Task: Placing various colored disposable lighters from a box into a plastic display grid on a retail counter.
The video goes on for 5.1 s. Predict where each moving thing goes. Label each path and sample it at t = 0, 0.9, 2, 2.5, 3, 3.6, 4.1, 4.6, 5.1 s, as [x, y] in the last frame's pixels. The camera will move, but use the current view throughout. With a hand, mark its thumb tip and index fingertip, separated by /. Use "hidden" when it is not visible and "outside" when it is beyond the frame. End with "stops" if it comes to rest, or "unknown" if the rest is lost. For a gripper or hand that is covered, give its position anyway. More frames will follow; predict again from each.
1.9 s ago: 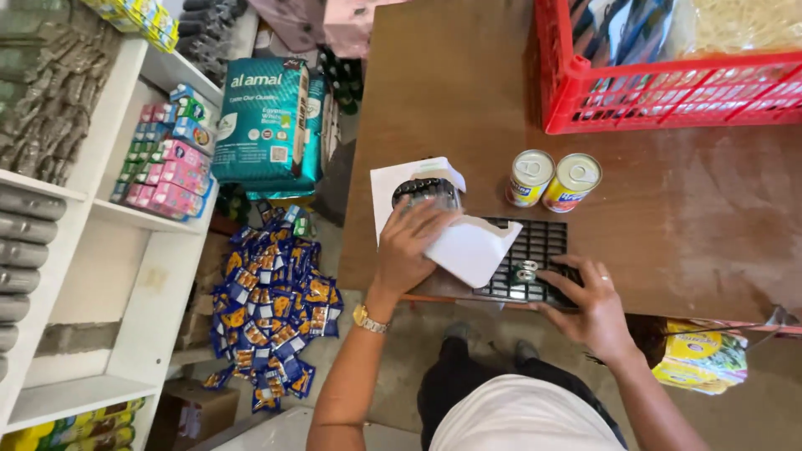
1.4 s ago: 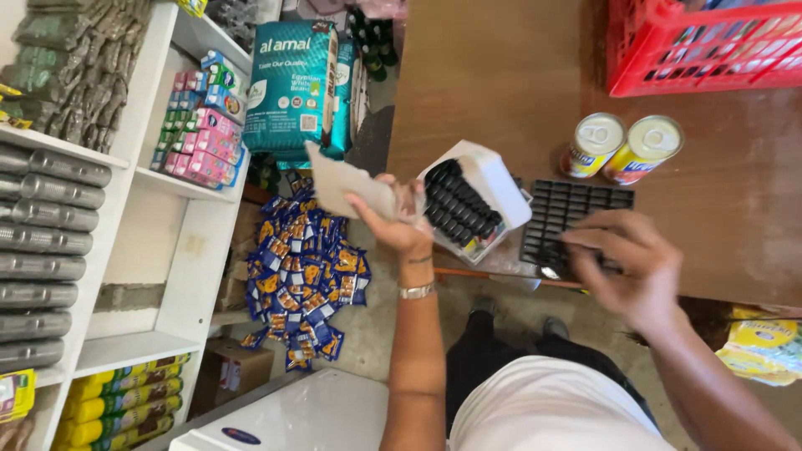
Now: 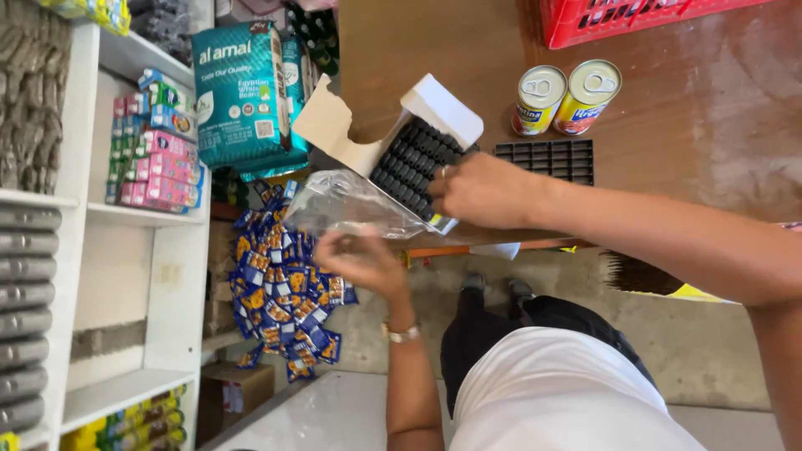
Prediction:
black plastic display grid: [545, 169] [510, 190] [523, 201] [524, 187] [527, 184] [519, 181] [513, 203] [517, 209] [516, 186]
clear plastic wrapper: [345, 207] [340, 224] stops
green lighter with pink top: hidden hidden [624, 154] [607, 112] stops
green lighter with pink top and yellow lettering: hidden hidden [656, 144] [637, 124] stops
black-capped disposable lighter: [444, 175] [481, 239] [500, 237] [483, 244] [492, 233] [499, 230] stops
black-capped disposable lighter: hidden hidden hidden hidden [452, 198] [498, 216] [500, 220] stops
pink lighter with black cap: hidden hidden hidden hidden hidden hidden [445, 195] [453, 178] [493, 211]
left hand: [365, 225]/[339, 230] [494, 240]/[482, 221] [502, 244]/[494, 232] [501, 240]/[492, 228] [500, 237]/[492, 222] [499, 238]/[480, 221] [507, 237]/[493, 219] [517, 237]/[499, 212] [520, 240]/[491, 199]
right hand: [457, 211]/[456, 207] [503, 237]/[500, 225] [632, 152]/[648, 128] [462, 211]/[450, 198] [462, 208]/[453, 192] [507, 219]/[499, 202] [473, 211]/[459, 200] [477, 185]/[464, 168] [511, 217]/[501, 198]

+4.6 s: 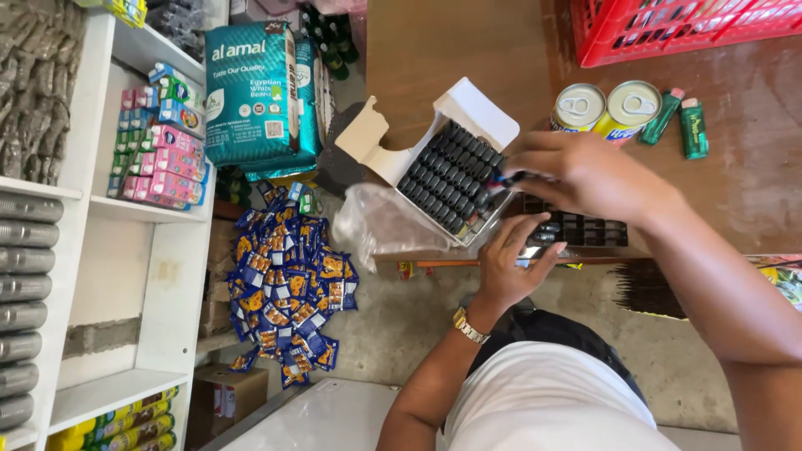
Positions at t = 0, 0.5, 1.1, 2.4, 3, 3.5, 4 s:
black plastic display grid: [576, 218] [575, 199] [577, 229] [569, 233] [577, 238] [586, 234] [579, 240]
black-capped disposable lighter: [541, 239] [541, 244] [535, 243] hidden [524, 233] stops
black-capped disposable lighter: [545, 231] [543, 233] [536, 234] hidden [528, 225] stops
pink lighter with black cap: [501, 183] [541, 218] [536, 225] hidden [533, 216] stops
blue lighter with black cap: hidden hidden [494, 179] [501, 172] [522, 174] [575, 182] [545, 205]
left hand: [562, 246]/[544, 219] [564, 249]/[536, 205] [545, 231]/[528, 200] [548, 210]/[527, 198] [546, 214]/[530, 195] stops
right hand: [526, 191]/[514, 173] [560, 226]/[550, 205] [513, 197]/[501, 180] [497, 182]/[491, 165] [538, 192]/[518, 162] [591, 190]/[576, 159] [544, 192]/[560, 192]

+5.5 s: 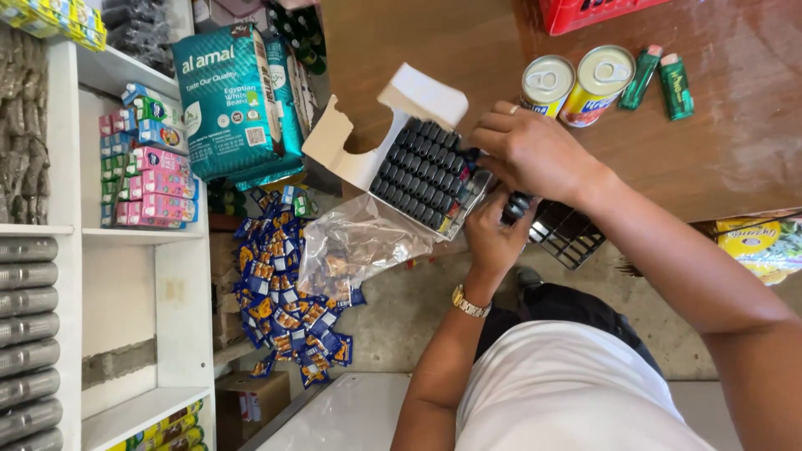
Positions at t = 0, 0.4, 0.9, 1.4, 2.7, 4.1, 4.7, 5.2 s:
blue lighter with black cap: [470, 155] [471, 147] [543, 158] [534, 183] hidden [526, 185] stops
right hand: [483, 167]/[475, 148] [477, 166]/[471, 147] [555, 152]/[557, 129] [546, 180]/[542, 164] [471, 178]/[461, 167] [536, 178]/[545, 174] [501, 184]/[495, 175] [460, 207]/[451, 197]

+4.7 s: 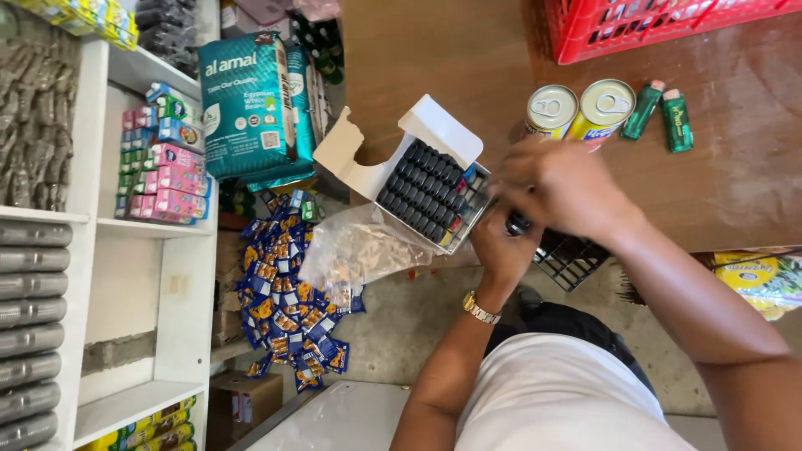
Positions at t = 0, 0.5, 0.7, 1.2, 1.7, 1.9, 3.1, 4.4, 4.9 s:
black-capped colored lighter: hidden [459, 199] [485, 171] [546, 187] [536, 190] [536, 193] hidden hidden hidden
left hand: [545, 211]/[524, 196] [538, 212]/[516, 201] [536, 201]/[515, 181] [543, 202]/[525, 189] [540, 206]/[527, 184] [543, 205]/[526, 186] [541, 210]/[522, 203] [553, 193]/[547, 167] [557, 198]/[552, 167]
right hand: [501, 195]/[496, 186] [461, 215]/[453, 204] [495, 183]/[485, 160] [553, 183]/[557, 160] [562, 198]/[538, 167] [555, 182]/[534, 169] [469, 210]/[447, 199] [572, 191]/[560, 162] [568, 187]/[560, 176]

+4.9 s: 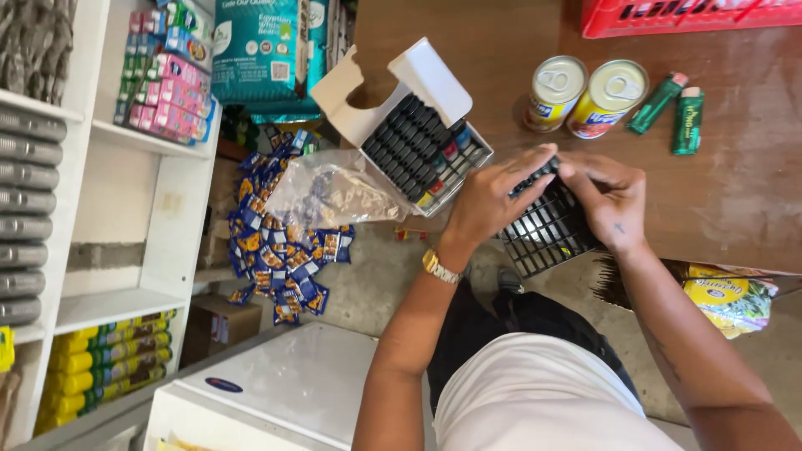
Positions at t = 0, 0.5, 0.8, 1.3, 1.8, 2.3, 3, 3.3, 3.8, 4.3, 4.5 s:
black plastic display grid: [549, 223] [540, 219] [525, 216] [536, 221] [550, 219] [559, 220] [547, 220] [545, 223] [539, 223] [542, 222] [531, 228]
red lighter with black cap: hidden hidden [425, 171] [434, 173] [548, 117] [580, 148] hidden hidden hidden [577, 173] [577, 173]
left hand: [548, 180]/[550, 147] [535, 180]/[537, 162] [538, 180]/[561, 144] [544, 186]/[564, 153] [558, 171]/[566, 152] [556, 170]/[566, 150] [533, 189]/[529, 160] [533, 191]/[527, 160] [530, 193]/[535, 162] [501, 202]/[480, 163] [482, 199]/[474, 172]
right hand: [564, 172]/[559, 159] [516, 145]/[510, 133] [432, 185]/[425, 167] [497, 150]/[540, 141] [570, 135]/[563, 111] [576, 148]/[579, 131] [553, 141]/[539, 127] [555, 153]/[526, 152] [575, 149]/[548, 153] [536, 203]/[553, 147] [563, 204]/[559, 142]

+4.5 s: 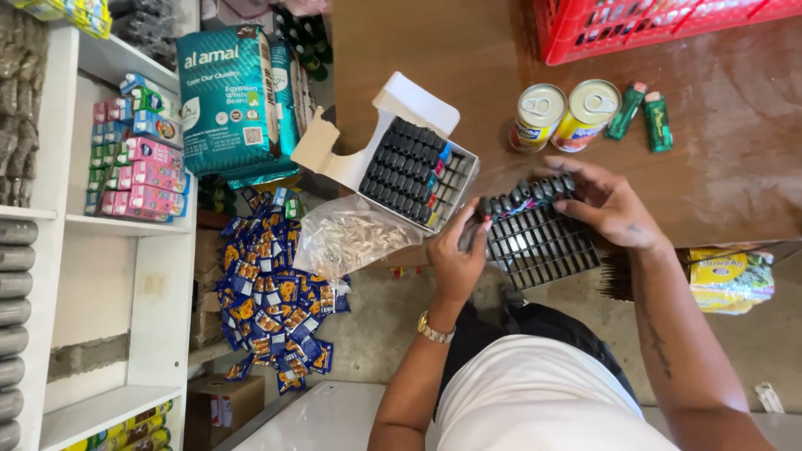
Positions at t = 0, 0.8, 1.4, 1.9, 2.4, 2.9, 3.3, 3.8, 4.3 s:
yellow lighter with black cap: hidden [427, 210] [616, 176] [589, 179] stops
yellow lighter with black cap: hidden hidden hidden hidden hidden [430, 217] [430, 214] [495, 222] [503, 223]
left hand: [486, 223]/[474, 198] [501, 241]/[486, 227] [501, 221]/[489, 197] [496, 219]/[483, 194] [499, 220]/[484, 195] [499, 234]/[484, 205] [504, 241]/[484, 214] [503, 237]/[484, 199] [502, 236]/[486, 209]
right hand: [566, 214]/[550, 159] [422, 224]/[433, 202] [622, 186]/[637, 147] [586, 190]/[593, 165] [592, 196]/[591, 166] [455, 223]/[446, 203] [423, 227]/[433, 204] [511, 234]/[510, 202] [518, 231]/[530, 224]

